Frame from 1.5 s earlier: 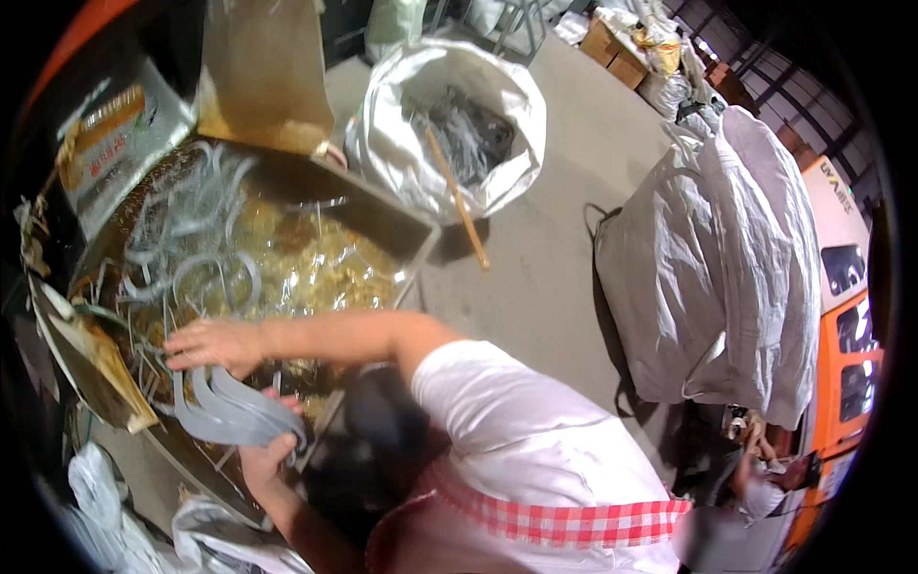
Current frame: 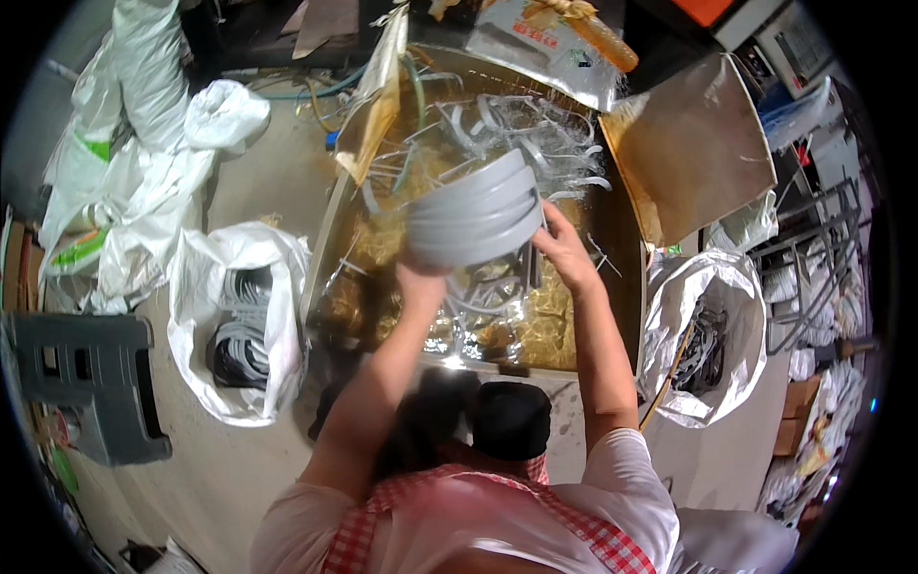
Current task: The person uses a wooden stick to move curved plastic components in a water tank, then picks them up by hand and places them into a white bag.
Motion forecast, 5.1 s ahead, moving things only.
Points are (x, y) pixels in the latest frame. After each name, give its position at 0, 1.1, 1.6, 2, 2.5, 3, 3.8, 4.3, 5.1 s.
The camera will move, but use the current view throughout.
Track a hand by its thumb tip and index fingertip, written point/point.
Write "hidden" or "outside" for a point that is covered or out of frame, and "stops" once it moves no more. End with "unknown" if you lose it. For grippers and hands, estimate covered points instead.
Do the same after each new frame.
bunch of curved gray plastic handles: (473, 215) (474, 198) (235, 314) (259, 291) (250, 278) stops
bunch of curved gray plastic handles: hidden hidden hidden hidden hidden hidden (427, 237) (437, 281) (408, 236)
left hand: (445, 247)/(430, 232) (392, 236)/(355, 206) (240, 346)/(234, 338) (250, 298)/(233, 301) (262, 296)/(224, 307) (273, 287)/(237, 309) (412, 272)/(402, 253) (390, 234)/(395, 242) (440, 259)/(434, 247)
right hand: (527, 234)/(531, 197) (458, 216)/(477, 188) (286, 259)/(296, 244) (279, 288)/(285, 247) (273, 251)/(274, 230) (316, 292)/(311, 255) (405, 278)/(404, 279) (462, 341)/(457, 337) (520, 323)/(522, 317)

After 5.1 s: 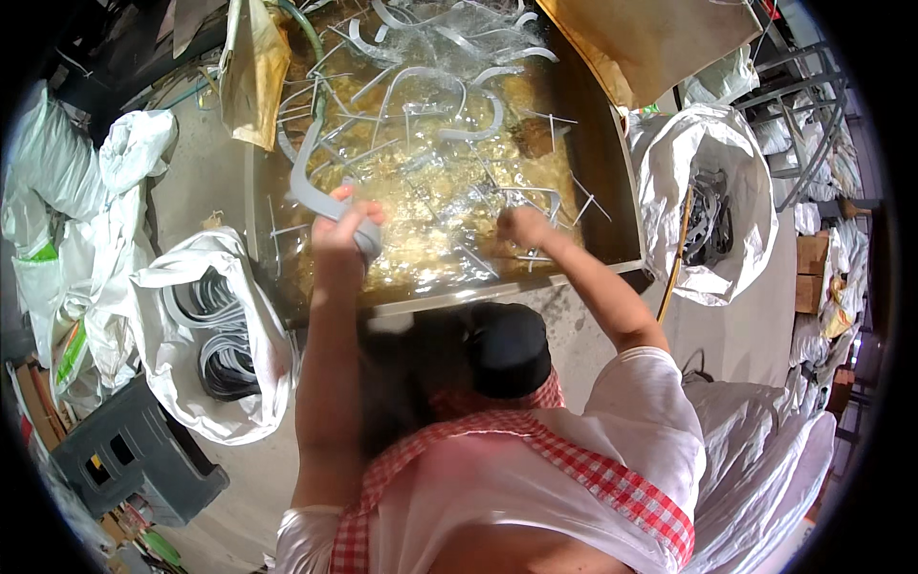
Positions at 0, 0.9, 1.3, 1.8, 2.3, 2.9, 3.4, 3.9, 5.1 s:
bunch of curved gray plastic handles: (318, 194) (348, 186) (318, 194) (301, 232) (334, 224) (287, 230) (272, 200) (334, 202) (344, 252)
left hand: (362, 205)/(354, 191) (385, 217)/(380, 207) (337, 244)/(340, 196) (253, 225)/(275, 186) (342, 195)/(357, 194) (291, 221)/(295, 197) (337, 213)/(323, 198) (325, 208)/(350, 175) (284, 235)/(350, 195)
right hand: (491, 234)/(492, 226) (460, 143)/(469, 127) (449, 188)/(461, 196) (467, 219)/(486, 211) (445, 212)/(440, 186) (388, 176)/(391, 157) (418, 176)/(413, 159) (366, 158)/(375, 140) (357, 202)/(326, 183)

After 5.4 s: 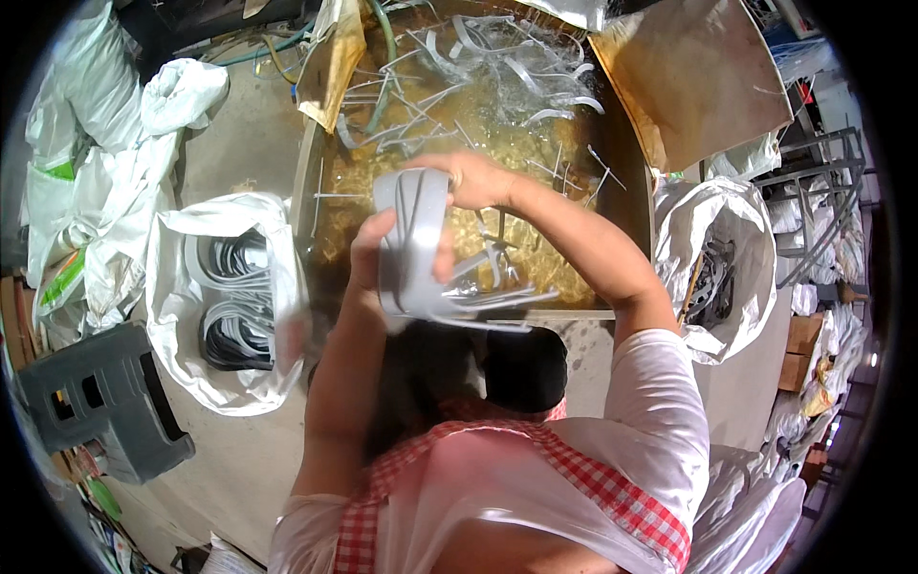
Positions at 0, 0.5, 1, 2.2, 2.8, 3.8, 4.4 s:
bunch of curved gray plastic handles: (413, 244) (420, 123) (360, 139) (193, 251) (253, 278) (233, 320) (233, 320)
bunch of curved gray plastic handles: hidden hidden hidden hidden hidden (416, 207) (385, 194)
left hand: (374, 209)/(439, 202) (411, 193)/(382, 171) (384, 194)/(384, 196) (195, 308)/(161, 293) (234, 297)/(232, 296) (453, 273)/(442, 225) (426, 259)/(427, 252)
right hand: (430, 195)/(407, 172) (463, 141)/(465, 129) (489, 157)/(424, 149) (234, 258)/(234, 186) (302, 337)/(297, 337) (448, 200)/(456, 187) (418, 199)/(407, 201)

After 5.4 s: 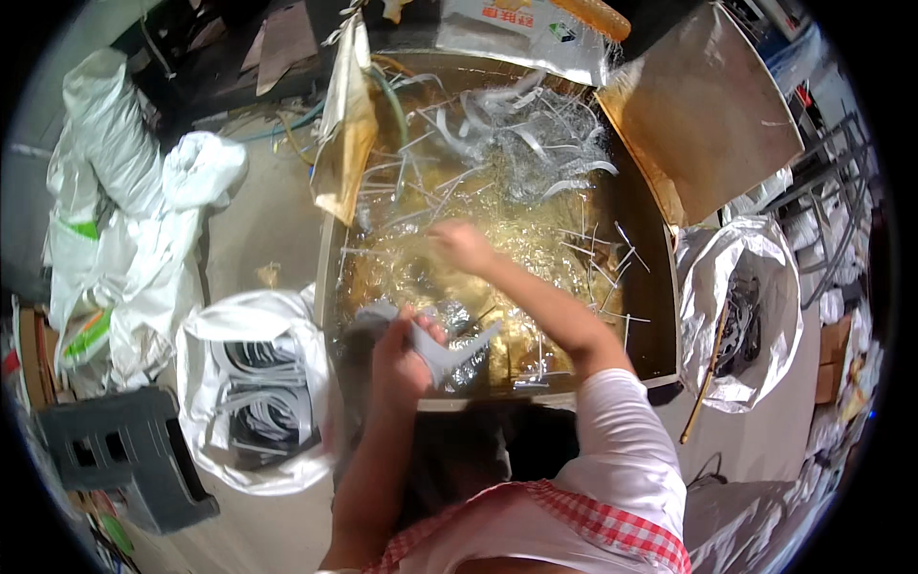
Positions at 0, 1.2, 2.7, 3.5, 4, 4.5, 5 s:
bunch of curved gray plastic handles: (427, 344) (471, 299) (444, 282) (428, 226) (400, 215) (500, 236) (290, 326)
left hand: (406, 314)/(411, 313) (489, 358)/(486, 352) (485, 336)/(477, 303) (420, 289)/(378, 267) (399, 287)/(393, 279) (424, 296)/(401, 271) (210, 395)/(167, 386)
right hand: (436, 248)/(430, 230) (509, 235)/(502, 246) (508, 245)/(503, 205) (475, 248)/(478, 228) (541, 323)/(488, 293) (505, 260)/(505, 239) (297, 327)/(294, 309)

